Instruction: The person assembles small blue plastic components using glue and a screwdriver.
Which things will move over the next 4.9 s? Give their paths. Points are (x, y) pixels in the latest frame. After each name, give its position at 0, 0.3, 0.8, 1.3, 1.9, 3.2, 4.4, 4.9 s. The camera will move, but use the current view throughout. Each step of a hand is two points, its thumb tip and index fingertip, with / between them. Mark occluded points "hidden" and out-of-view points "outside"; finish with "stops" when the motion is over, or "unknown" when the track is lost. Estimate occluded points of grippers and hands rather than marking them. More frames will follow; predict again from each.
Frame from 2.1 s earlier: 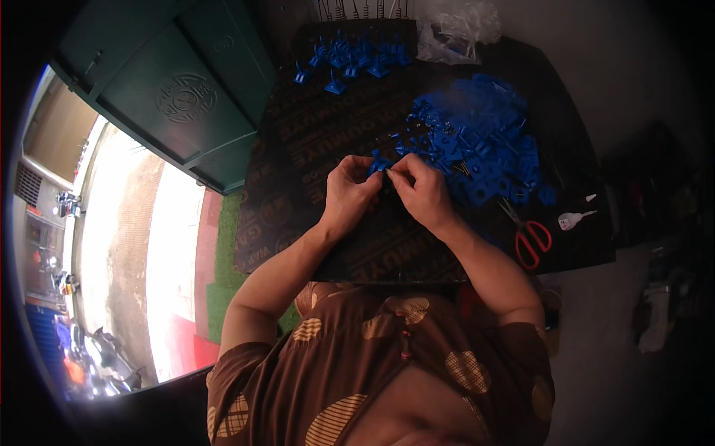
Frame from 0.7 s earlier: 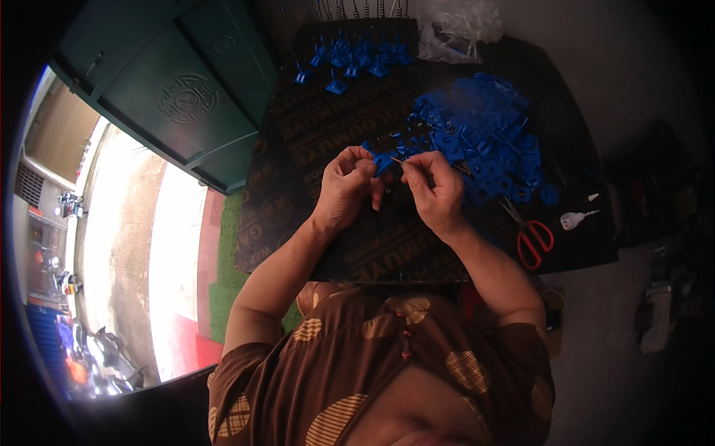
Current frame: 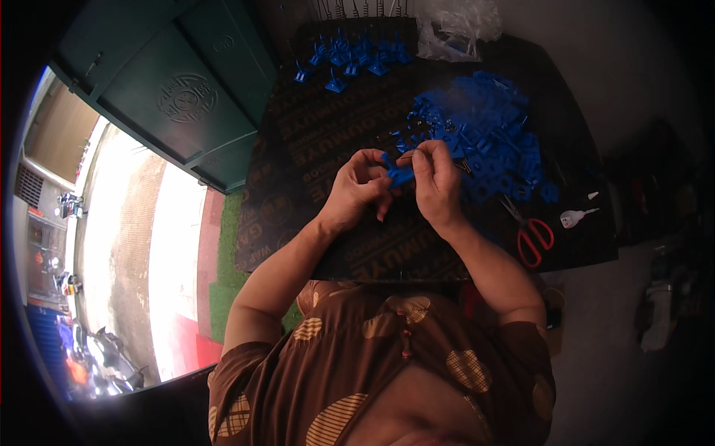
small blue plastic component: (399, 173) (399, 175) (404, 172) (402, 168) (385, 153) stops
thin metal pin: (407, 159) (405, 160) (412, 160) (410, 157) (408, 149) (403, 151) (392, 161) (391, 161)
left hand: (390, 179)/(384, 158) (392, 182)/(385, 160) (398, 182)/(396, 168) (394, 176)/(395, 171) (377, 160)/(379, 159) stops
right hand: (418, 152)/(415, 153) (413, 154)/(412, 154) (424, 146)/(420, 150) (421, 146)/(419, 146) (419, 147)/(418, 147) (408, 160)/(411, 154) (397, 167)/(402, 166) (396, 167)/(401, 166)

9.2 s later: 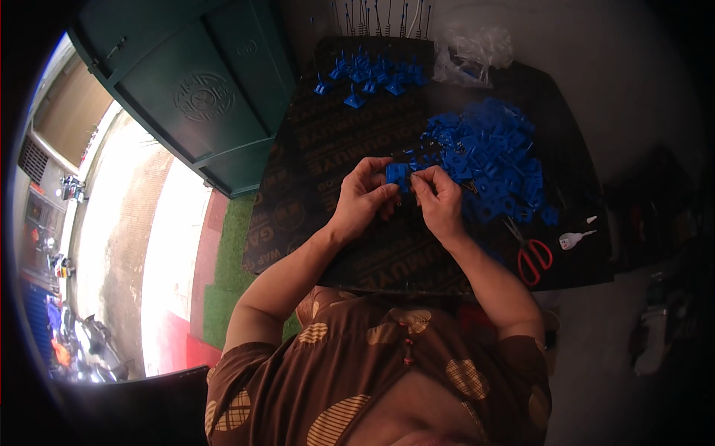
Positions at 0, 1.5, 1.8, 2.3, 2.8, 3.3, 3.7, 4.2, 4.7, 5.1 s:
left hand: (395, 187)/(392, 164) (388, 178)/(391, 160) (388, 177)/(393, 163) (388, 177)/(390, 161) (387, 176)/(389, 165) (386, 176)/(387, 164) (391, 182)/(386, 161) (398, 190)/(388, 160) (407, 202)/(393, 165) (404, 195)/(391, 160)

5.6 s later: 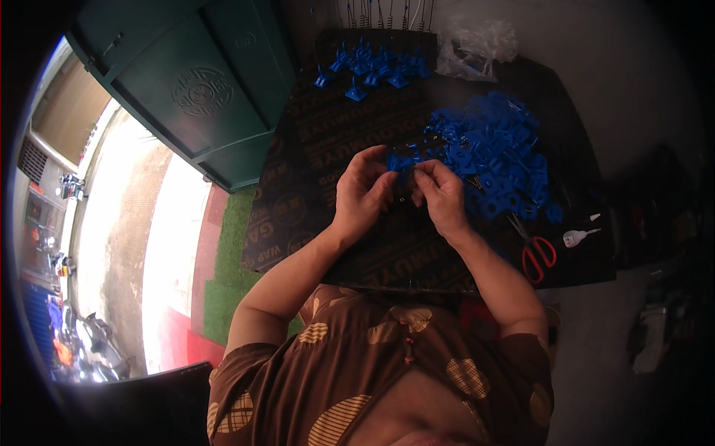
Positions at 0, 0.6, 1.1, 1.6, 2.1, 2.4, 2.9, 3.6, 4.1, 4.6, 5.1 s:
small blue plastic component: (398, 164) (398, 165) (397, 169) (400, 170) (399, 171) (398, 170) (397, 169) (394, 167) (409, 186) (405, 178) (411, 171)
left hand: (395, 177)/(387, 152) (391, 170)/(392, 160) (390, 173)/(391, 167) (390, 178)/(391, 169) (390, 175)/(391, 169) (390, 172)/(390, 168) (391, 176)/(390, 169) (387, 172)/(386, 166) (400, 184)/(404, 182) (400, 180)/(405, 165) (402, 176)/(402, 164)

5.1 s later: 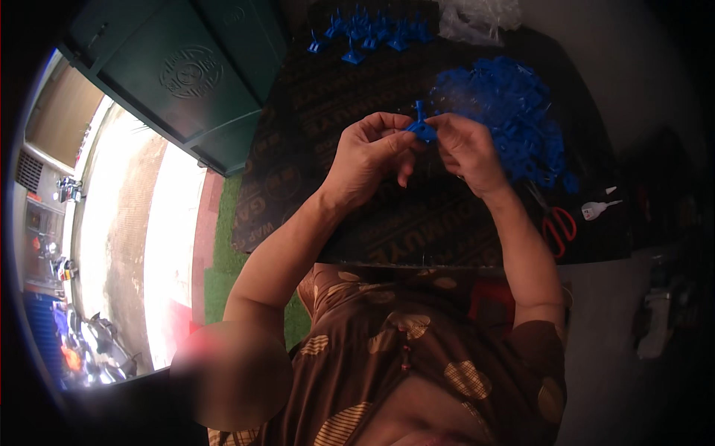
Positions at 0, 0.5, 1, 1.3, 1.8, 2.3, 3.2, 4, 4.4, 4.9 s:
small blue plastic component: (420, 129) (438, 151) stops
left hand: (410, 133)/(409, 122) (426, 156)/(426, 144) (427, 156)/(428, 147) (425, 155)/(426, 146) (426, 155)/(427, 147) (425, 154)/(426, 146) (426, 153)/(424, 135) unknown
right hand: (437, 126)/(424, 129) (449, 122)/(438, 132) (444, 127)/(441, 139) (441, 127)/(437, 138) (441, 126)/(436, 136) (442, 125)/(437, 136) (446, 122)/(444, 134) stops

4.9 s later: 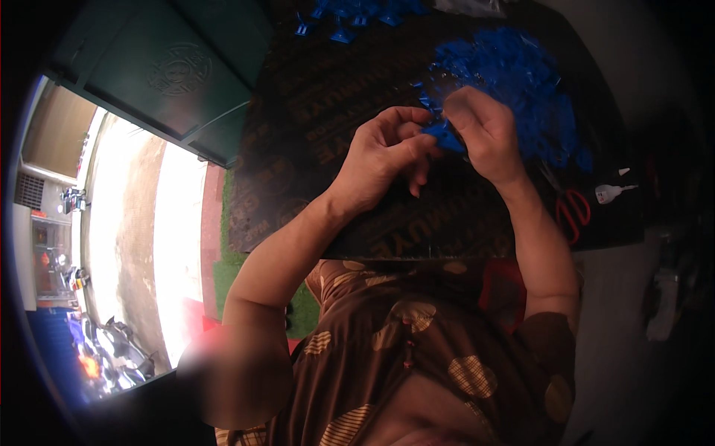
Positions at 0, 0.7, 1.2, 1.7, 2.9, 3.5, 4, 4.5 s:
small blue plastic component: (444, 135) (446, 136) (444, 134) (441, 134) (420, 106) (399, 91) stops
thin metal pin: (446, 122) (447, 123) (444, 118) (443, 117) hidden (431, 108) stops
left hand: (430, 139)/(426, 118) (430, 138)/(430, 121) (430, 136)/(430, 121) (430, 138)/(430, 120) (404, 115)/(400, 95) (384, 98)/(385, 83) (383, 99)/(375, 84) (392, 102)/(378, 85)
right hand: (448, 102)/(447, 117) (448, 104)/(446, 120) (447, 104)/(447, 120) (446, 105)/(444, 117) (457, 94)/(444, 93) (439, 108)/(438, 113) (443, 103)/(437, 105) (443, 110)/(440, 106)

